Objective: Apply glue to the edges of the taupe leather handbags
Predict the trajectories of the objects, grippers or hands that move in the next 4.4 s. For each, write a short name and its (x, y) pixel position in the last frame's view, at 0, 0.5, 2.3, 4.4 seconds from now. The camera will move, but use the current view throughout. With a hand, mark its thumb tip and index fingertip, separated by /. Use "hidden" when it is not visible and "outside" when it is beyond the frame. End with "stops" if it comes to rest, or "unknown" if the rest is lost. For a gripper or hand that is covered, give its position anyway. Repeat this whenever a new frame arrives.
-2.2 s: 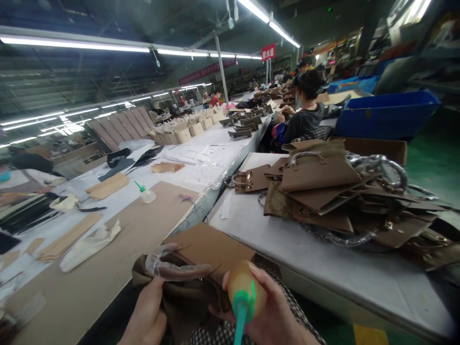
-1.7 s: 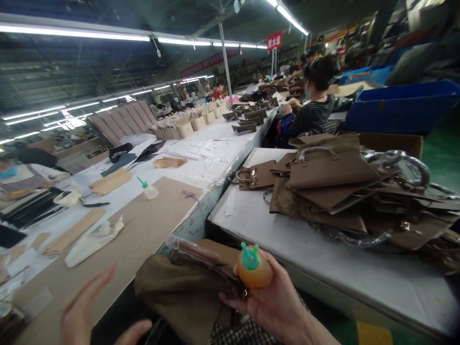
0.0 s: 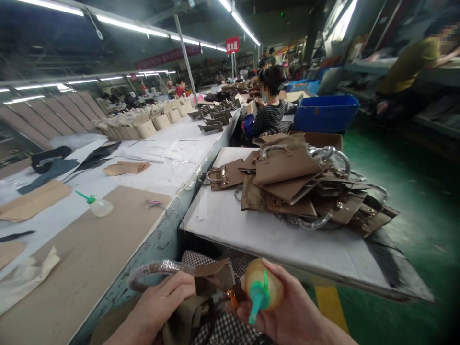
taupe leather handbag: (190, 305) (181, 299) hidden (174, 281)
amber glue bottle with green nozzle: (262, 286) (248, 287) (246, 256) (237, 253)
right hand: (261, 262)/(245, 280) (246, 257)/(226, 277) (245, 258)/(245, 233) (238, 263)/(237, 234)

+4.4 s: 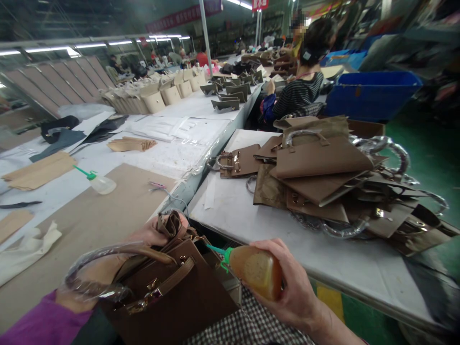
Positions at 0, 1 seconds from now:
amber glue bottle with green nozzle: (253, 269) (264, 274)
right hand: (251, 279)/(255, 246) (261, 283)/(264, 253)

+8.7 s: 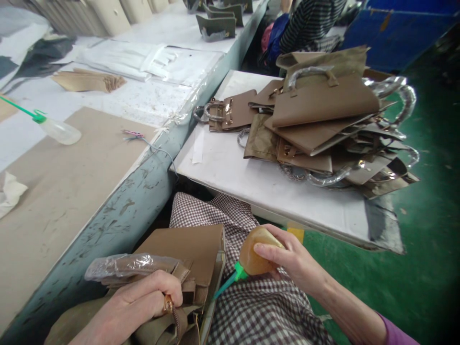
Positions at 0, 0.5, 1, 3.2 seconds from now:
taupe leather handbag: hidden hidden (179, 274) (163, 244)
amber glue bottle with green nozzle: (257, 253) (260, 254) (259, 266) (243, 217)
right hand: (253, 244)/(252, 245) (256, 245)/(253, 243) (255, 257)/(250, 255) (239, 225)/(251, 191)

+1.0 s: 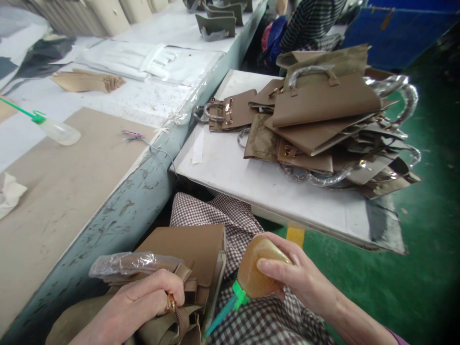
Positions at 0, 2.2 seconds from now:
taupe leather handbag: (178, 276) (163, 245)
amber glue bottle with green nozzle: (259, 268) (243, 219)
left hand: (172, 297)/(171, 323) (149, 214)/(153, 201)
right hand: (256, 259)/(250, 257) (239, 226)/(251, 193)

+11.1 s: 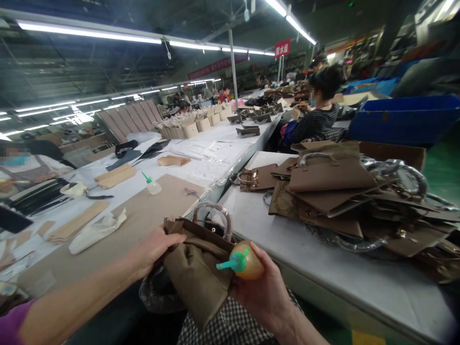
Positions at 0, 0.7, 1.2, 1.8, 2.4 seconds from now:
taupe leather handbag: (198, 261) (198, 265) (198, 272) (201, 269) (200, 273)
amber glue bottle with green nozzle: (246, 261) (238, 263) (246, 272) (275, 264) (252, 269)
left hand: (194, 236)/(190, 240) (189, 287)/(215, 283) (195, 286)/(215, 262) (206, 263)/(216, 250) (204, 260)/(214, 256)
right hand: (247, 243)/(233, 251) (239, 243)/(223, 251) (251, 251)/(234, 263) (280, 247)/(256, 258) (253, 249)/(237, 255)

